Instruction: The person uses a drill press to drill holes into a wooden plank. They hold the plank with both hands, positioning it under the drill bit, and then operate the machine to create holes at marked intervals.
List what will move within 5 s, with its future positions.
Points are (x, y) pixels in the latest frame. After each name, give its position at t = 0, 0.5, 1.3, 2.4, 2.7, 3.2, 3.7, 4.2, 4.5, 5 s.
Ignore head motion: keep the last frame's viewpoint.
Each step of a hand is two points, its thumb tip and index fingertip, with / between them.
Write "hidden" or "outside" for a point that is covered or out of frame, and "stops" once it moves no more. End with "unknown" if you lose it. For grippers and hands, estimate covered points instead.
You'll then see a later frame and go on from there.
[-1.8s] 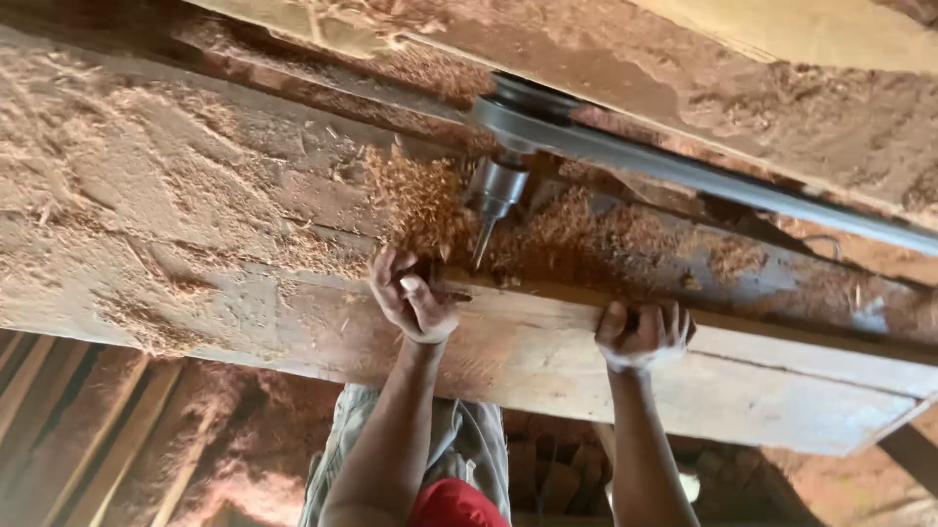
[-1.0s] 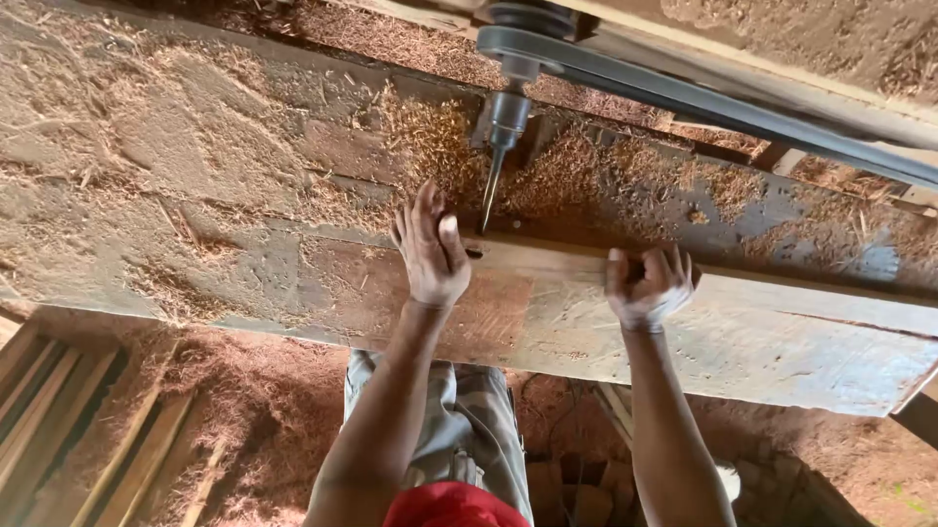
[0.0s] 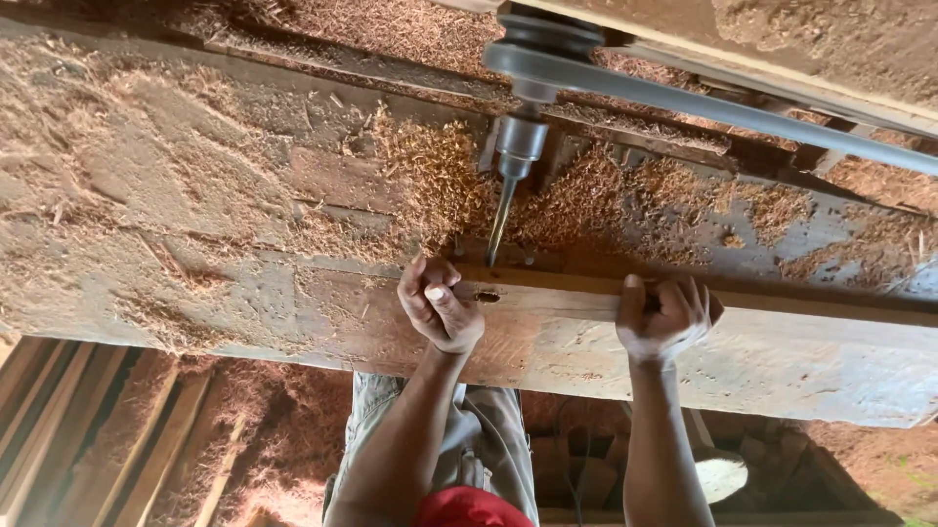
long wooden plank: (721, 315) (717, 313) (728, 309) (732, 311) (733, 310) (734, 312) (735, 315) (728, 323) (735, 348) (733, 342)
left hand: (434, 292)/(420, 256) (429, 285)/(411, 250) (423, 282)/(397, 245) (424, 277)/(392, 240) (425, 274)/(389, 234) (425, 273)/(384, 236) (434, 300)/(387, 231) (431, 297)/(382, 251) (411, 294)/(370, 240) (423, 281)/(379, 232)

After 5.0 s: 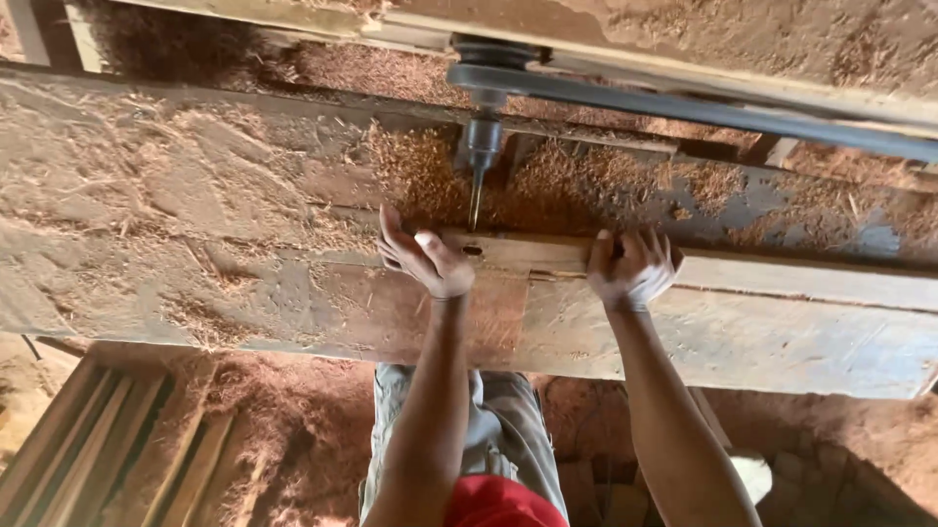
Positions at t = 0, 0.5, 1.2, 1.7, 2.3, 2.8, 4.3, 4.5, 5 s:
long wooden plank: (695, 268) (683, 251) (670, 227) (676, 227) (677, 236) (684, 224) (684, 300) stops
left hand: (421, 232)/(385, 203) (427, 228)/(396, 197) (423, 214)/(398, 186) (419, 210)/(390, 182) (425, 207)/(402, 172) (440, 200)/(413, 168) (475, 310)/(444, 283) (476, 311)/(442, 285) (473, 313)/(437, 284)
right hand: (621, 223)/(622, 238) (609, 231)/(612, 252) (613, 221)/(613, 236) (610, 223)/(614, 241) (613, 222)/(613, 242) (619, 217)/(618, 236) (593, 281)/(600, 287) stops

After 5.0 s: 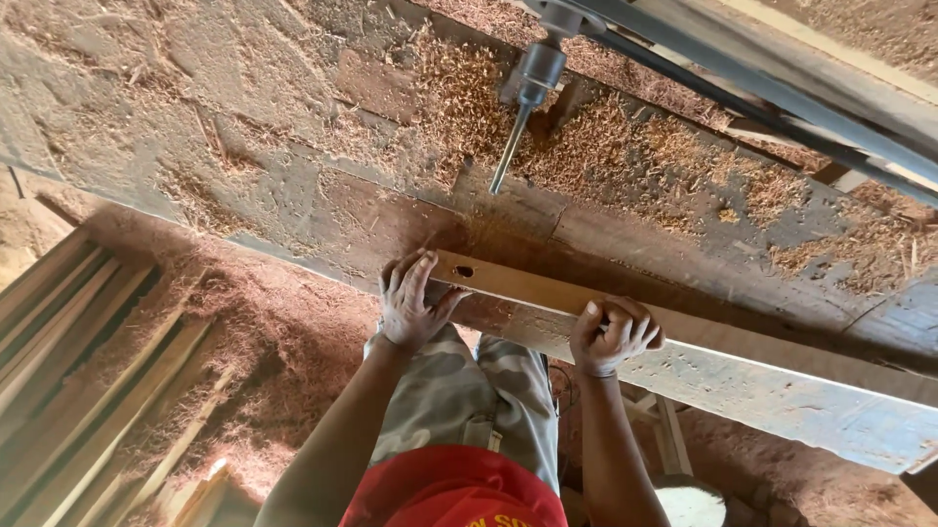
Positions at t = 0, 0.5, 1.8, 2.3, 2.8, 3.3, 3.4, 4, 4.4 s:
long wooden plank: (686, 335) (687, 312) (346, 243) (223, 173) (231, 151) (258, 138) (255, 138) (234, 124) (226, 105)
left hand: (463, 293)/(432, 253) (529, 290)/(540, 257) (370, 241)/(369, 227) (177, 146)/(158, 146) (171, 136)/(162, 124) (187, 127)/(173, 119) (180, 124)/(167, 115) (167, 103)/(153, 100) (165, 86)/(160, 93)
right hand: (596, 299)/(603, 305) (605, 253)/(606, 271) (642, 325)/(650, 314) (469, 281)/(491, 265) (491, 259)/(502, 254) (520, 227)/(536, 221) (531, 225)/(543, 219) (545, 231)/(545, 223) (549, 211)/(552, 207)

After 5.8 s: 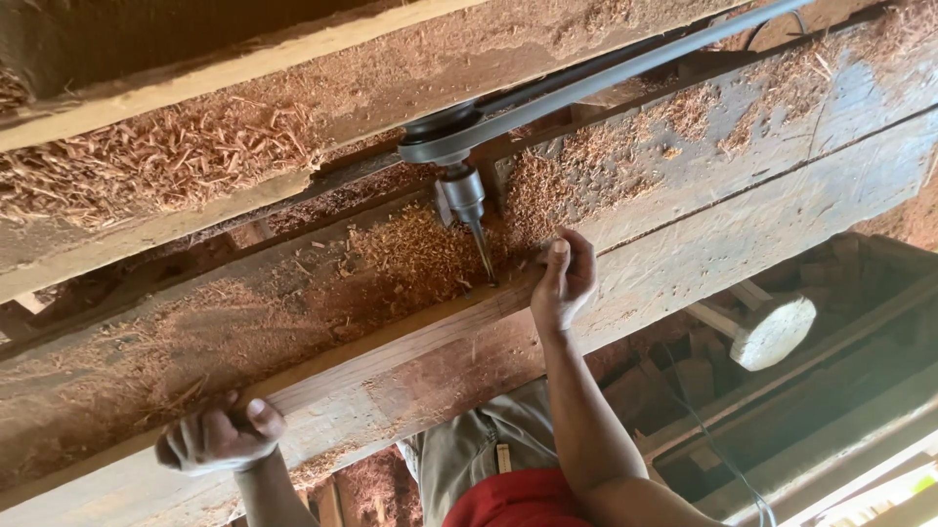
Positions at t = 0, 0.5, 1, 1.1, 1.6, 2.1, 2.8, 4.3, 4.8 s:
long wooden plank: (286, 388) (277, 383) (274, 388) (280, 390) (303, 392) (317, 381) (311, 379) (289, 374) (292, 385)
left hand: (240, 385)/(231, 385) (238, 385)/(226, 385) (236, 393)/(232, 387) (239, 393)/(233, 388) (251, 399)/(239, 393) (256, 400)/(240, 398) (241, 401)/(230, 400) (227, 436)/(220, 433) (229, 405)/(222, 402)
right hand: (563, 242)/(560, 232) (572, 241)/(562, 226) (571, 241)/(563, 225) (570, 241)/(561, 230) (547, 255)/(538, 246) (554, 263)/(550, 258) (548, 250)/(543, 245) (543, 241)/(541, 238) (544, 249)/(543, 240)

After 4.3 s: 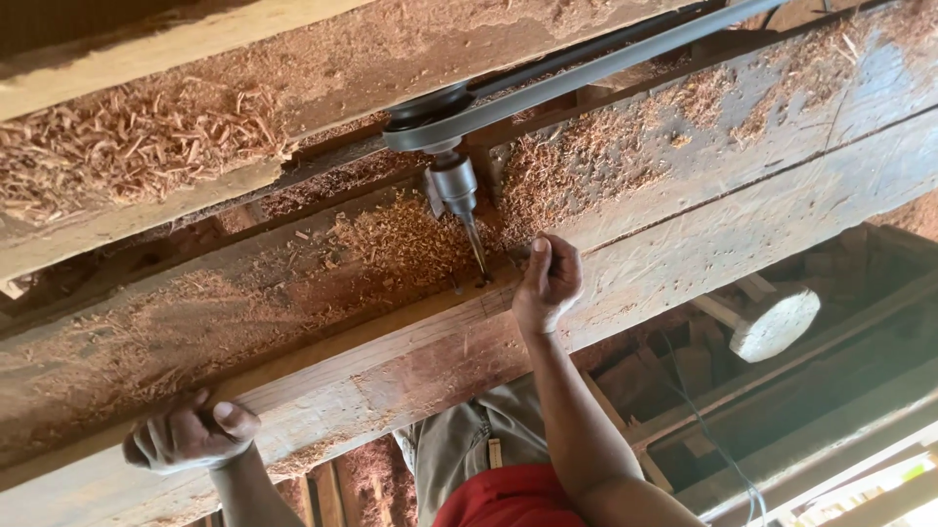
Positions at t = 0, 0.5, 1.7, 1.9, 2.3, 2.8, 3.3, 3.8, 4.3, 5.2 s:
long wooden plank: (271, 384) (272, 396) (280, 385) (277, 385) (283, 379) (288, 379) (282, 374) (283, 370) (283, 361) (298, 362)
left hand: (210, 444)/(206, 438) (210, 414)/(205, 408) (204, 407)/(203, 401) (206, 404)/(202, 399) (212, 394)/(208, 390) (212, 402)/(204, 378) (219, 403)/(207, 382) (211, 394)/(201, 388) (204, 386)/(194, 374) (222, 377)/(220, 383)
right hand: (542, 241)/(540, 237) (543, 250)/(542, 239) (553, 245)/(550, 229) (554, 244)/(553, 227) (570, 231)/(568, 213) (542, 242)/(539, 232) (543, 249)/(541, 238) (546, 234)/(542, 222) (544, 231)/(546, 216) (561, 221)/(567, 201)

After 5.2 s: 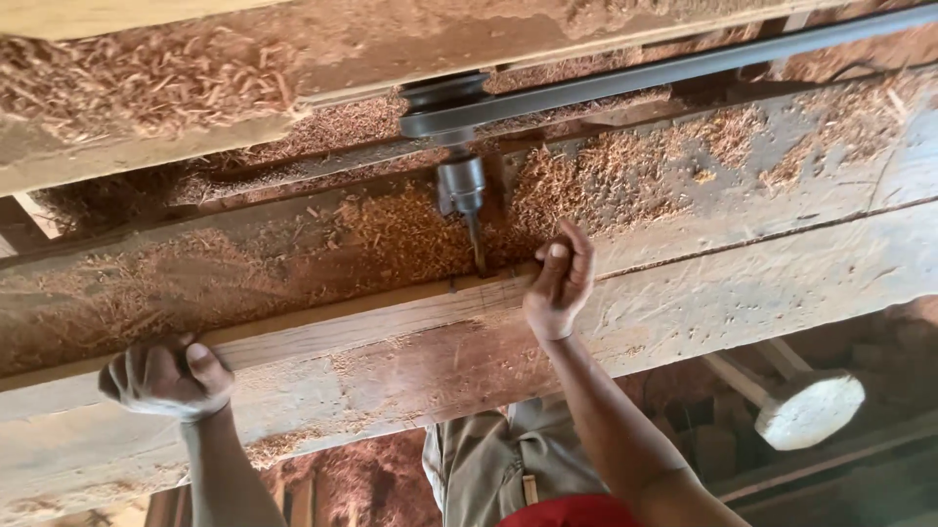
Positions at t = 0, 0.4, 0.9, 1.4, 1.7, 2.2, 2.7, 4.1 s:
long wooden plank: (261, 340) (263, 332) (252, 326) (252, 324) (249, 323) (251, 322) (291, 360) (341, 405)
left hand: (189, 344)/(190, 354) (181, 344)/(180, 340) (188, 333)/(184, 327) (175, 346)/(177, 334) (171, 343)/(174, 332) (176, 341)/(180, 325) (239, 363)/(227, 355) (280, 427)/(234, 418)
right hand: (558, 245)/(565, 224) (550, 246)/(564, 216) (540, 256)/(561, 231) (547, 255)/(566, 233) (544, 255)/(558, 234) (549, 254)/(556, 231) (564, 291)/(564, 273) (528, 425)/(518, 412)

